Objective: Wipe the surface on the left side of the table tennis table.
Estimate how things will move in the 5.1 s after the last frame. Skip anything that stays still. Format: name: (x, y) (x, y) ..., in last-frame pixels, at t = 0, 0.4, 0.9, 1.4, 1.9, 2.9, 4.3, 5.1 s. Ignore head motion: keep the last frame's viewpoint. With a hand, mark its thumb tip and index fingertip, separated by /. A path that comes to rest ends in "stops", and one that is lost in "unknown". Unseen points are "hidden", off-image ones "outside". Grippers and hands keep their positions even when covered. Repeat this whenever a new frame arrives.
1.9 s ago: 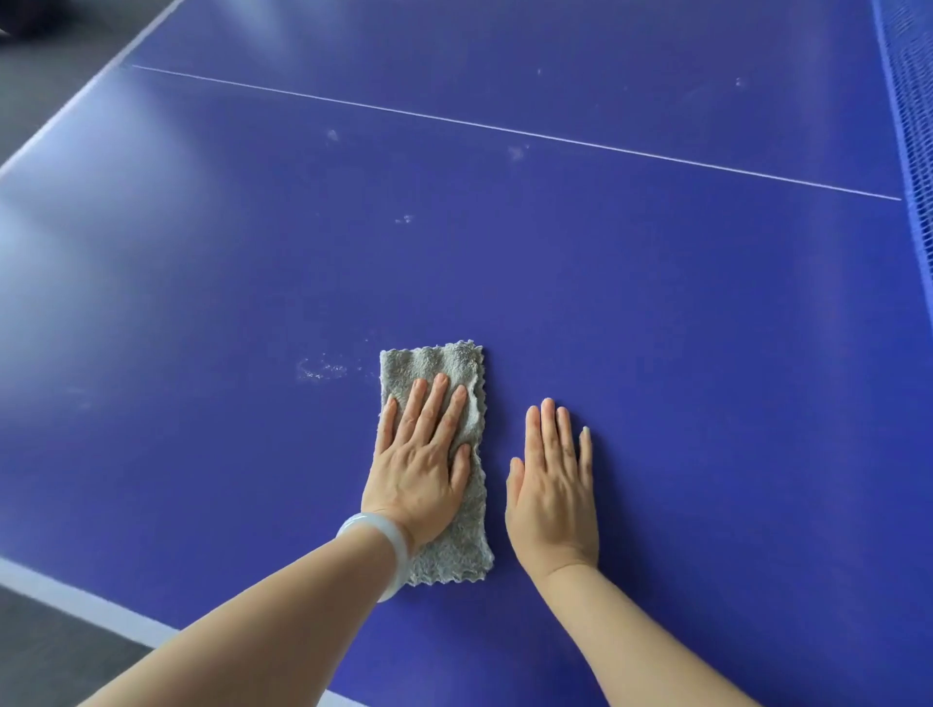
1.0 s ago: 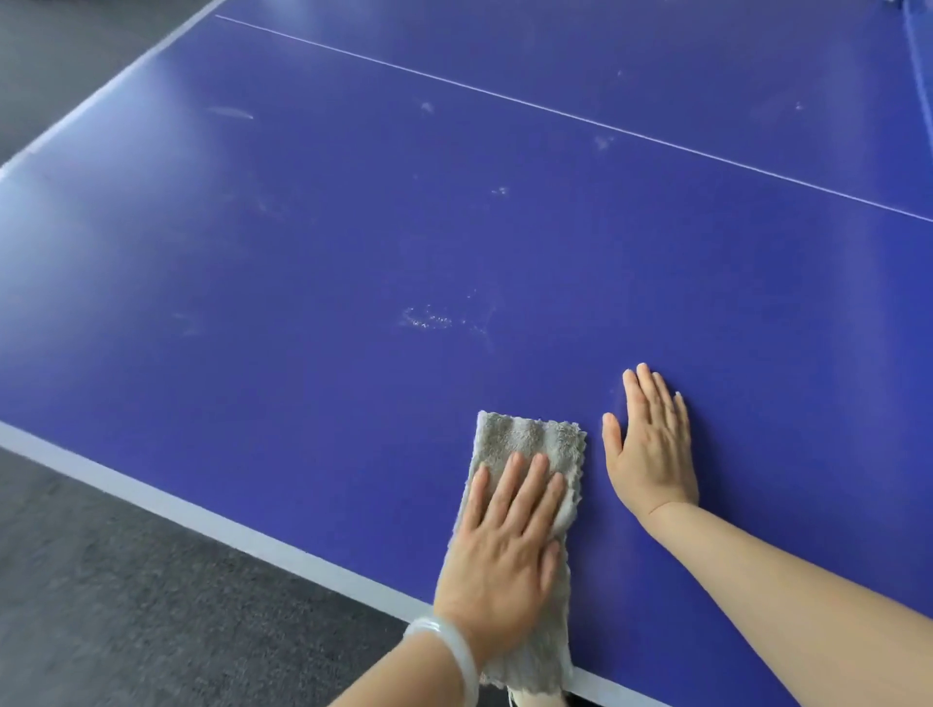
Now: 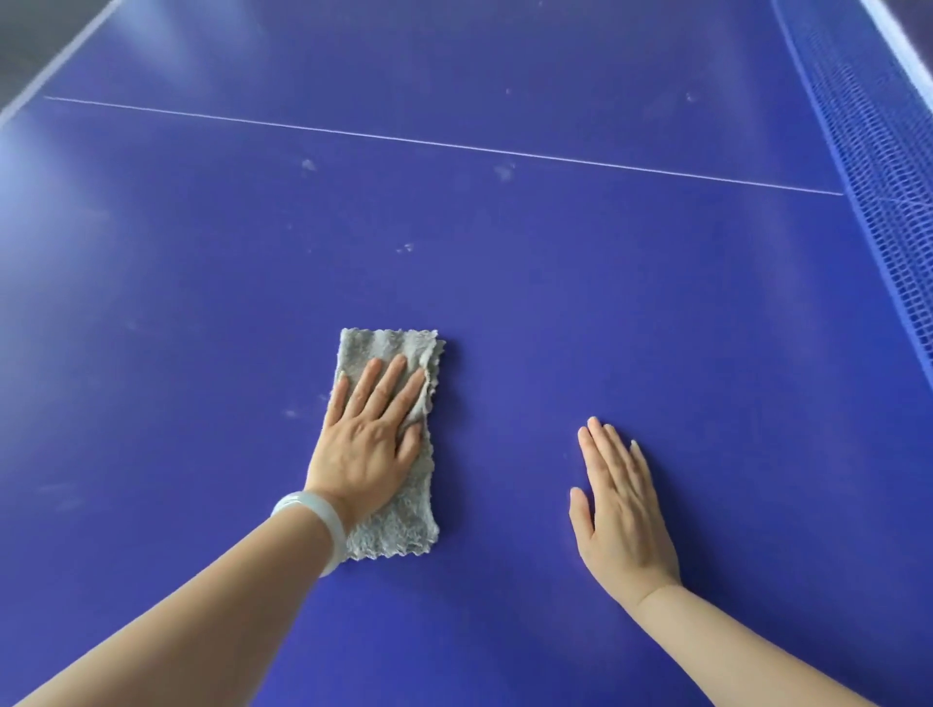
gray cleaning cloth: (386, 443) (460, 507) (378, 457) (305, 373) (359, 284) (410, 282) (353, 269) (337, 367)
left hand: (412, 423)/(415, 376) (482, 500)/(505, 447) (410, 446)/(425, 390) (332, 357)/(339, 312) (383, 270)/(396, 236) (431, 266)/(445, 230) (369, 249)/(364, 212) (360, 351)/(369, 305)
right hand: (580, 485)/(588, 432) (577, 485)/(590, 435) (550, 426)/(571, 387) (533, 321)/(578, 306) (534, 325)/(577, 307) (530, 245)/(559, 214) (524, 243)/(557, 227) (458, 303)/(487, 270)

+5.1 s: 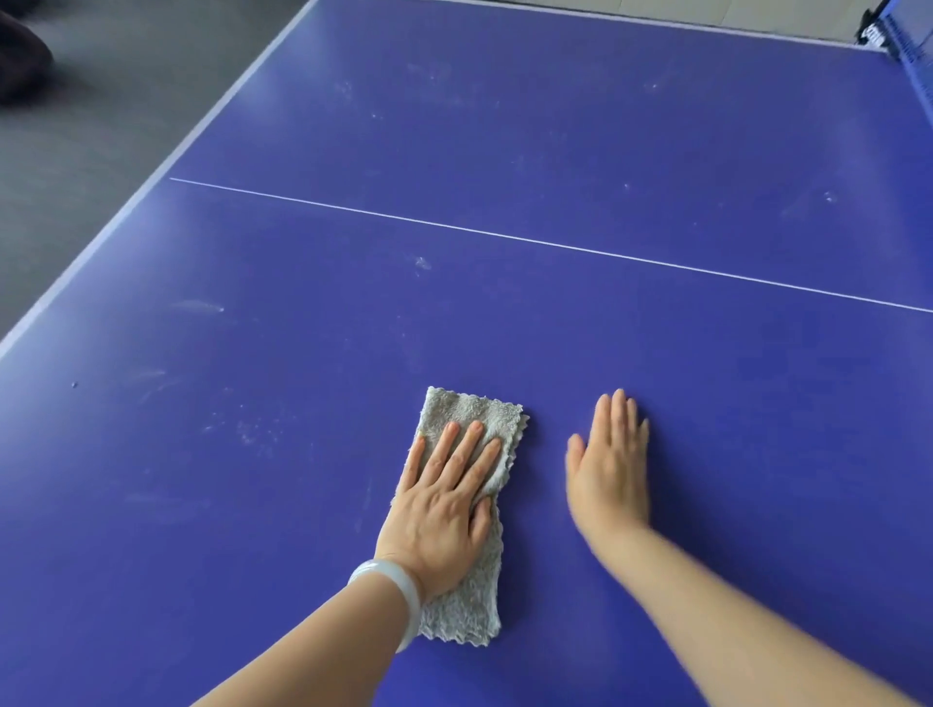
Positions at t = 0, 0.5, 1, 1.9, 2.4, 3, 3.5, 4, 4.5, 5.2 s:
gray cleaning cloth: (456, 513) (334, 492) (337, 575) (291, 612) (288, 627) outside outside (259, 663) (247, 617) (243, 608)
left hand: (482, 496)/(492, 441) (350, 469)/(347, 418) (357, 553)/(362, 492) (312, 580)/(301, 518) (309, 599)/(301, 530) outside/(99, 682) outside/(137, 642) (282, 655)/(308, 583) (274, 598)/(287, 531) (269, 600)/(296, 534)
right hand: (584, 438)/(617, 401) (506, 506)/(558, 475) (499, 509)/(558, 473) (418, 616)/(422, 548) (381, 632)/(405, 562) (390, 628)/(410, 567) (388, 625)/(407, 569) (394, 629)/(410, 572) (380, 637)/(412, 575) (414, 442)/(449, 410)

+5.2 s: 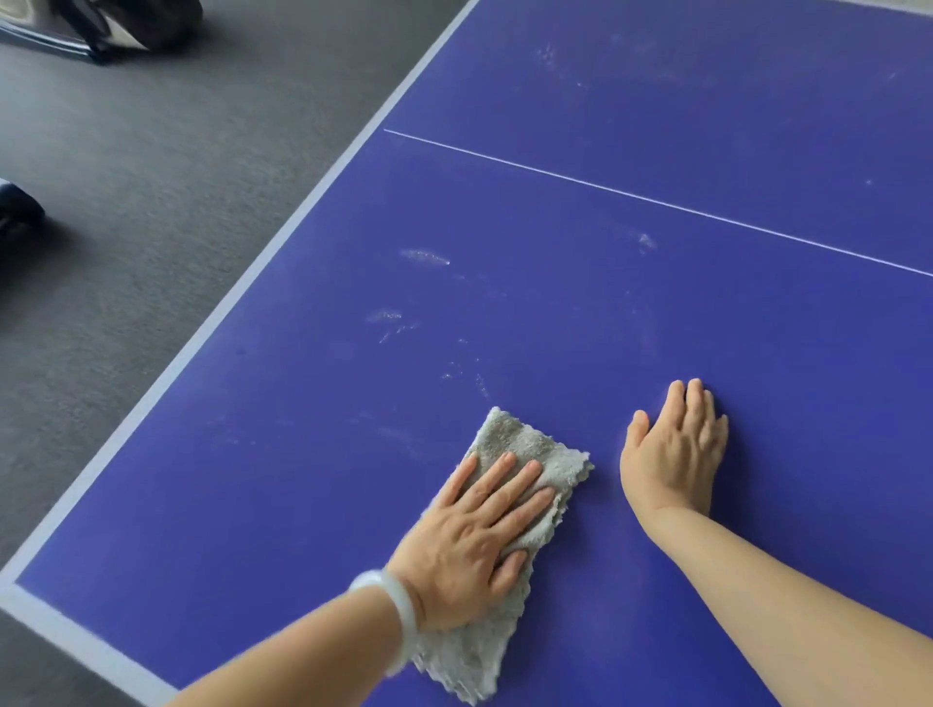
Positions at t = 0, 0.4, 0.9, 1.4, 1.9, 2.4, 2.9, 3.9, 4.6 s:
gray cleaning cloth: (496, 551) (465, 445) (481, 358) (576, 343) (614, 454) (603, 450) (726, 314) (687, 283) (701, 329)
left hand: (518, 548)/(546, 489) (493, 424)/(485, 369) (503, 336)/(500, 293) (599, 328)/(616, 295) (638, 432)/(661, 386) (526, 346)/(530, 306) stops
right hand: (644, 420)/(683, 393) (644, 420)/(682, 392) (636, 409)/(679, 390) (642, 405)/(674, 382) (659, 405)/(690, 375) (626, 420)/(667, 385) (710, 275)/(752, 257) (679, 252)/(671, 223) (693, 297)/(697, 264)

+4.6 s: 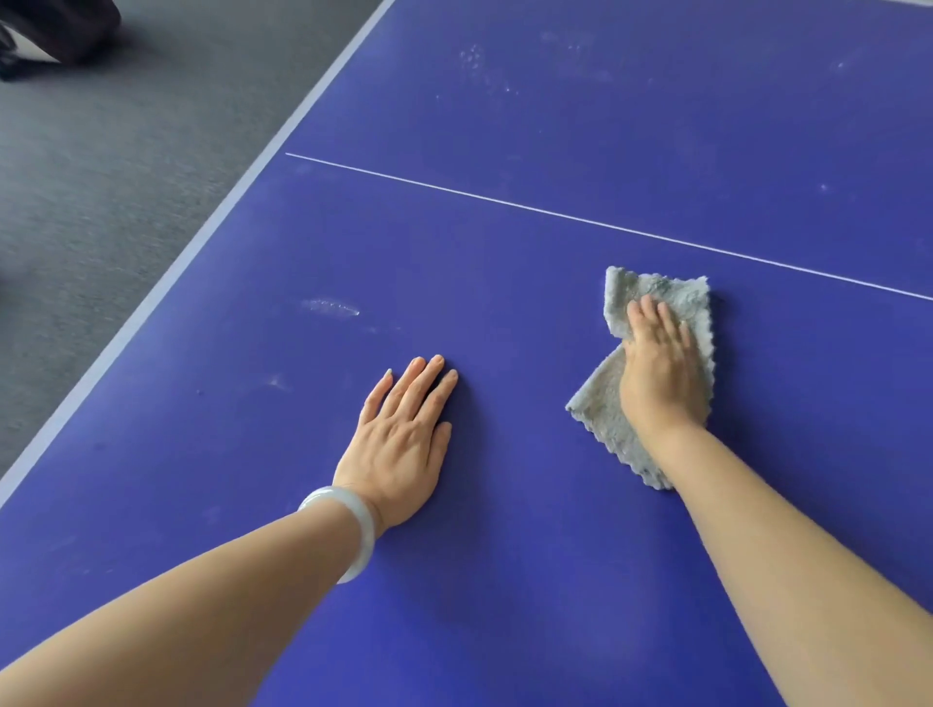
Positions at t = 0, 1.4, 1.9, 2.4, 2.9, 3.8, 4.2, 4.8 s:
gray cleaning cloth: (652, 375) (471, 501) (509, 516) (453, 602) (294, 606) outside outside outside
left hand: (440, 419)/(447, 369) (210, 604)/(192, 536) (207, 604)/(191, 536) (207, 603)/(187, 537) (61, 667)/(72, 600) outside outside outside
right hand: (640, 339)/(642, 299) (456, 467)/(444, 418) (496, 484)/(483, 431) (446, 563)/(428, 504) (267, 573)/(257, 512) outside outside/(161, 647) outside

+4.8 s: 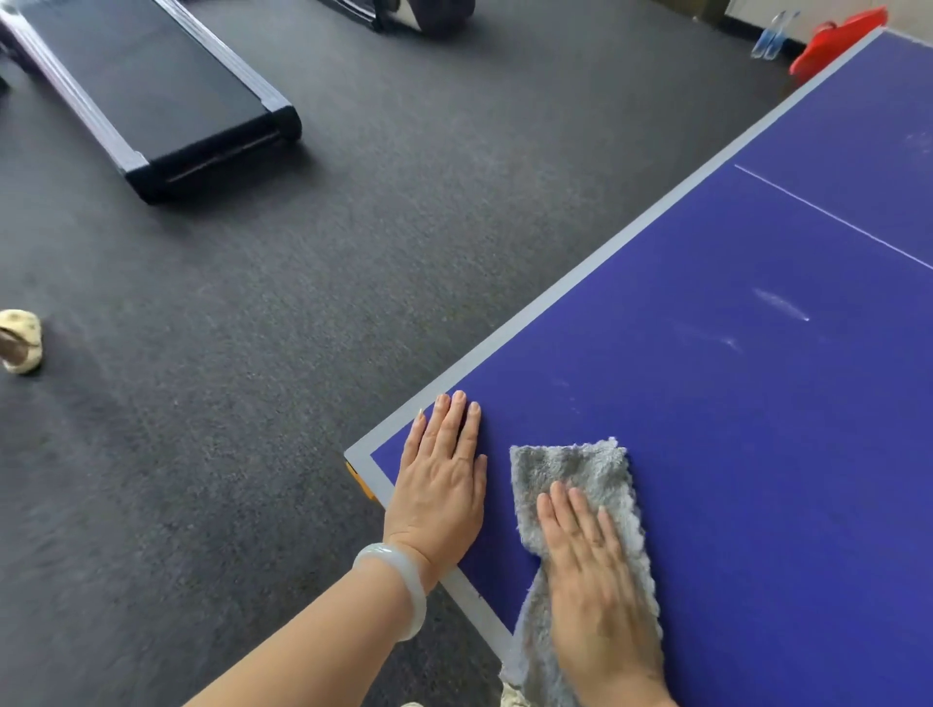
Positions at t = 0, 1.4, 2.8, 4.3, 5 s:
gray cleaning cloth: (580, 580) (492, 563) (535, 529) (743, 454) (703, 332)
left hand: (479, 448)/(470, 393) (334, 443)/(355, 433) (439, 382)/(431, 392) (624, 346)/(632, 305) (623, 352)/(628, 310)
right hand: (577, 569)/(557, 504) (442, 557)/(431, 507) (500, 516)/(491, 461) (717, 433)/(706, 392) (682, 299)/(694, 266)

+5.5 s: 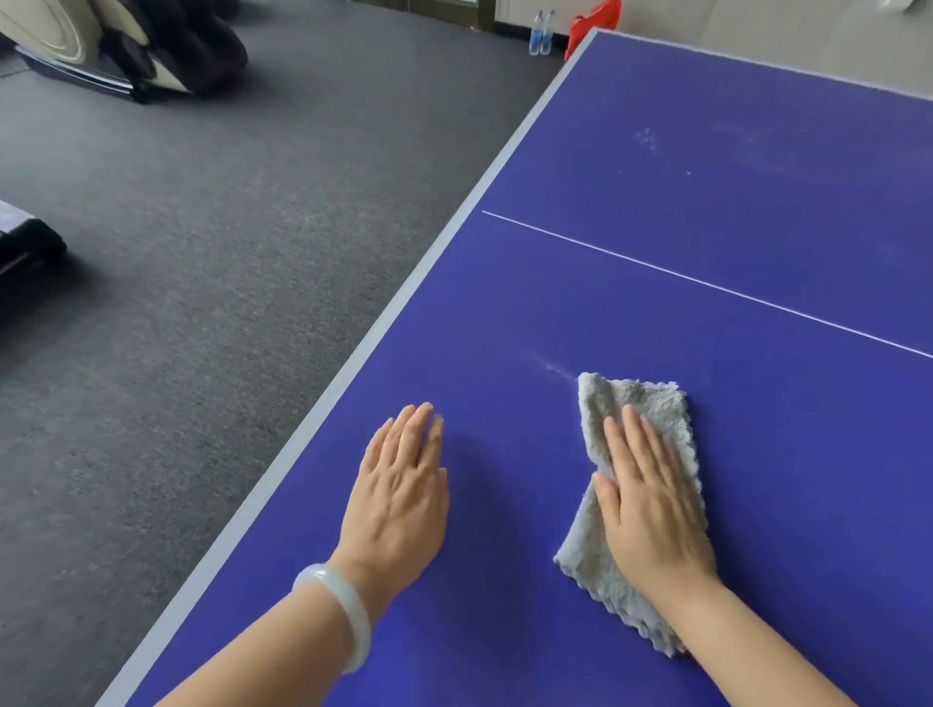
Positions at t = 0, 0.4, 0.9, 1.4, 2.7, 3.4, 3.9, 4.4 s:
gray cleaning cloth: (637, 510) (548, 385) (568, 367) (740, 352) (464, 349) (431, 413) (463, 493) (414, 605)
left hand: (429, 472)/(426, 430) (468, 392)/(446, 345) (467, 389)/(446, 342) (468, 388)/(449, 342) (449, 399)/(454, 370) (284, 517)/(256, 458) (275, 527)/(257, 460) (273, 509)/(269, 462)
right hand: (602, 471)/(616, 422) (514, 358)/(525, 313) (538, 338)/(550, 301) (714, 314)/(741, 294) (436, 340)/(416, 313) (398, 397)/(377, 361) (429, 484)/(415, 436) (375, 595)/(364, 531)

